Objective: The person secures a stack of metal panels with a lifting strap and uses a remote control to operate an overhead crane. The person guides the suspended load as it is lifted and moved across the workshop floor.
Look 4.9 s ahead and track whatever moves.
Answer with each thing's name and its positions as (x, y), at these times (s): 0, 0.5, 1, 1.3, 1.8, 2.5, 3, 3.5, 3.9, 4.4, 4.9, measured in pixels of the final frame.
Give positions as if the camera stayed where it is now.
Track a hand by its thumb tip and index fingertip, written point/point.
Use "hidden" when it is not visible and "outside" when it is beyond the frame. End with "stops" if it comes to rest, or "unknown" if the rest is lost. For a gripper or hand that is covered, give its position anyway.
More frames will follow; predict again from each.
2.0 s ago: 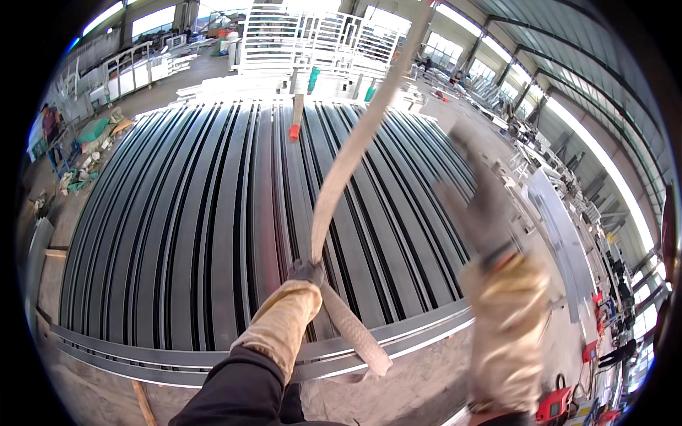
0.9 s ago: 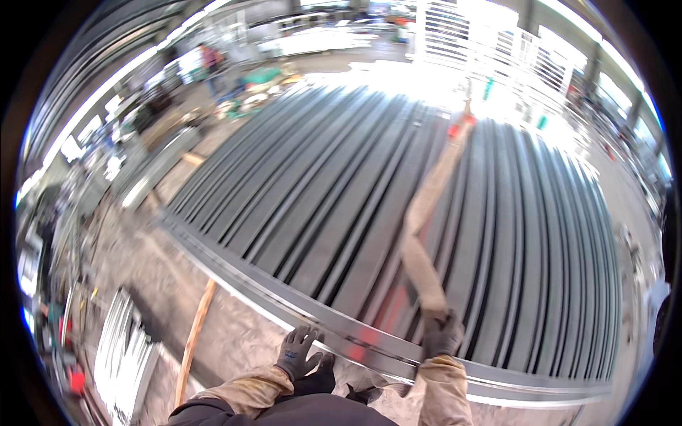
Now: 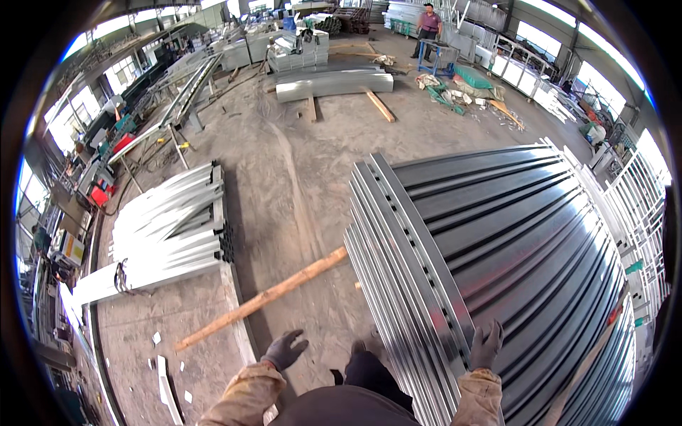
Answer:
left hand: (306, 343)/(300, 333) (230, 314)/(229, 317) (232, 233)/(233, 233) (244, 247)/(245, 250) (272, 151)/(269, 154) (351, 102)/(348, 104) (385, 95)/(382, 97) (432, 89)/(430, 91) (476, 96)/(473, 98) (504, 115)/(503, 116) (563, 146)/(563, 148)
right hand: (480, 332)/(491, 322) (391, 191)/(403, 175) (386, 192)/(399, 176) (384, 190)/(397, 177) (375, 169)/(379, 171) (408, 131)/(411, 136) (462, 125)/(460, 129) (462, 128)/(460, 131) (490, 135)/(487, 135) (544, 134)/(546, 137) (564, 157)/(566, 160)

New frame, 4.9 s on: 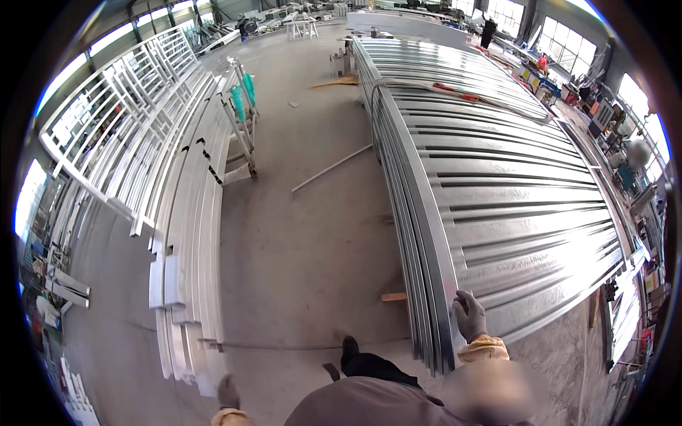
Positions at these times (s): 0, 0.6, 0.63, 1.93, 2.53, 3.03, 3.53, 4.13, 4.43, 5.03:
beige lifting strap with red loop ends: (458, 94) (458, 94) (458, 94) (473, 93) (463, 69) (459, 74) (444, 72) (424, 76) (417, 65) (429, 62)
left hand: (236, 380)/(233, 376) (250, 245)/(251, 246) (251, 225)/(252, 226) (440, 99)/(453, 92) (442, 70)/(450, 70) (444, 72)/(450, 74) (441, 71)/(441, 74) (422, 60)/(431, 59) (427, 60)/(433, 59) (421, 68)/(428, 67)
right hand: (458, 306)/(460, 296) (419, 188)/(426, 183) (416, 184)/(424, 180) (417, 127)/(422, 129) (417, 125)/(421, 126) (399, 81)/(412, 88) (391, 75)/(395, 84) (392, 69)/(398, 77) (396, 59)/(401, 63) (420, 50)/(427, 59)

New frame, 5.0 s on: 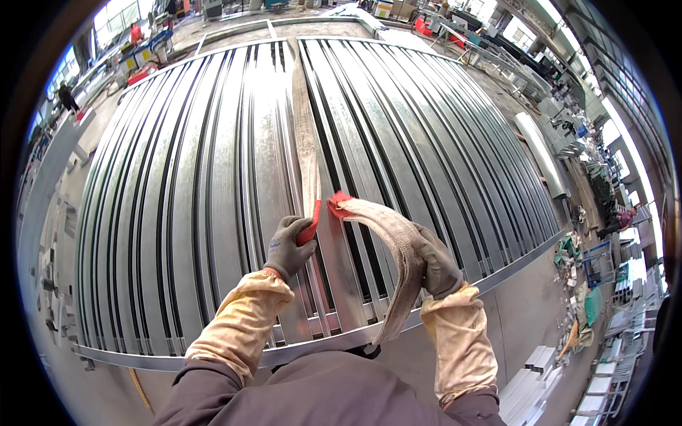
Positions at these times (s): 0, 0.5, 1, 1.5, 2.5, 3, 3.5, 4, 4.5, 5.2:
beige lifting strap with red loop ends: (378, 220) (384, 183) (345, 195) (334, 176) (349, 174) (353, 115) (353, 133) (354, 170) (304, 136) (316, 177)
left hand: (310, 242)/(310, 221) (330, 220)/(333, 205) (322, 198)/(328, 181) (318, 211)/(329, 195) (314, 184)/(307, 183) (356, 107)/(352, 93) (347, 89)/(343, 93) (353, 145)/(347, 145) (292, 77)/(287, 79) (318, 171)/(314, 158)
right hand: (413, 239)/(401, 225) (382, 235)/(387, 205) (367, 252)/(359, 241) (329, 209)/(334, 175) (385, 195)/(383, 191) (365, 41)/(371, 43) (376, 328)/(371, 323) (376, 345)/(374, 345) (344, 310)/(342, 313) (480, 279)/(490, 274)

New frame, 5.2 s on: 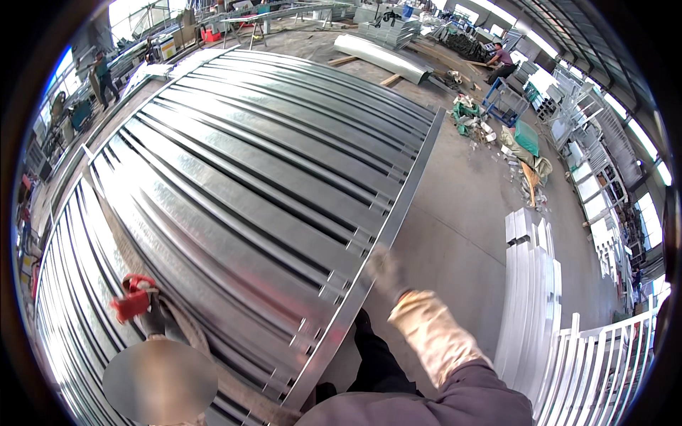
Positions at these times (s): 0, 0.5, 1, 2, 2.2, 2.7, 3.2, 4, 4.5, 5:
beige lifting strap with red loop ends: (155, 298) (127, 230) (147, 293) (155, 296) (156, 293) (164, 270) (160, 283) stops
left hand: (152, 291)/(143, 281) (162, 293)/(149, 291) (161, 294)/(147, 294) (174, 295)/(158, 294) (182, 291)/(163, 286) (206, 278)/(175, 263) (271, 386)/(247, 378) (278, 405)/(250, 401) outside/(226, 422) outside
right hand: (370, 261)/(378, 247) (441, 135)/(454, 124) (437, 139)/(440, 128) (388, 178)/(379, 166) (379, 187)/(369, 172) (339, 252)/(326, 235) (312, 305)/(294, 291) (282, 355)/(263, 344) (285, 342)/(273, 328) (287, 335)/(277, 323)

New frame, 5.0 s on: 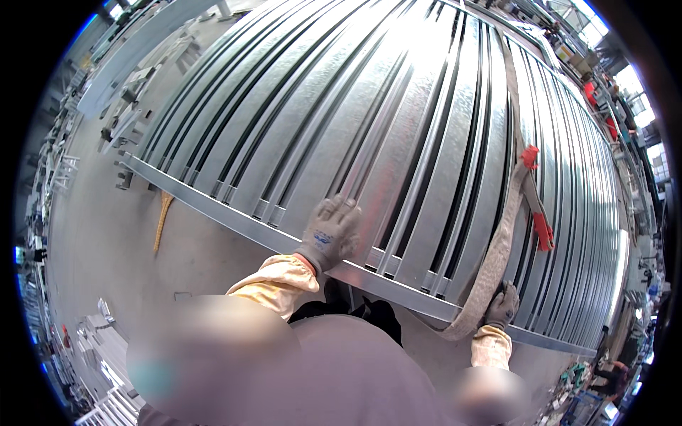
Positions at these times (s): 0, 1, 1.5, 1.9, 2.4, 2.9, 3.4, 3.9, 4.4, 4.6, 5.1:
left hand: (351, 238)/(352, 212) (214, 183)/(208, 165) (171, 160)/(165, 150) (150, 156)/(141, 149) (142, 167)/(139, 154) (156, 167)/(158, 149) (193, 178)/(202, 158) (237, 201)/(254, 184) (288, 225)/(307, 207) (334, 255)/(356, 236) (403, 300)/(423, 281)
right hand: (502, 293)/(508, 282) (388, 241)/(400, 223) (366, 239)/(381, 222) (368, 240)/(382, 221) (368, 241)/(380, 222) (366, 240)/(377, 221) (358, 238)/(371, 219) (351, 234)/(366, 218) (355, 234)/(371, 217) (386, 284)/(402, 270) (417, 368)/(427, 363)

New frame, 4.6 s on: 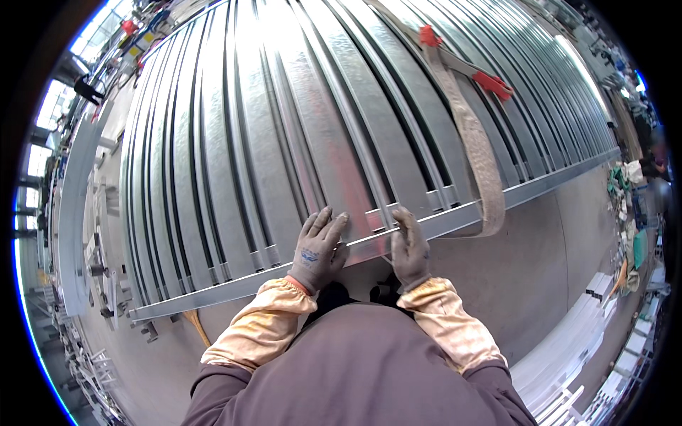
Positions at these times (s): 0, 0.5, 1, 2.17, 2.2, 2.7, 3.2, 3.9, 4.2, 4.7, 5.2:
beige lifting strap with red loop ends: (437, 59) (437, 59) (437, 59) (436, 63) (435, 63) (414, 58) (427, 9) (386, 34) (391, 52) (363, 52) (387, 50)
left hand: (338, 246)/(342, 216) (425, 235)/(428, 206) (451, 218)/(455, 191) (500, 196)/(479, 162) (499, 196)/(478, 163) (489, 169)/(480, 153) (481, 153)/(466, 139) (460, 82)/(434, 58) (456, 93)/(436, 73) (444, 92)/(429, 72) (445, 81)/(431, 64)
right hand: (399, 233)/(401, 211) (486, 279)/(492, 269) (486, 248)/(493, 237) (516, 220)/(511, 219) (519, 220)/(513, 218) (486, 95)/(486, 90) unknown

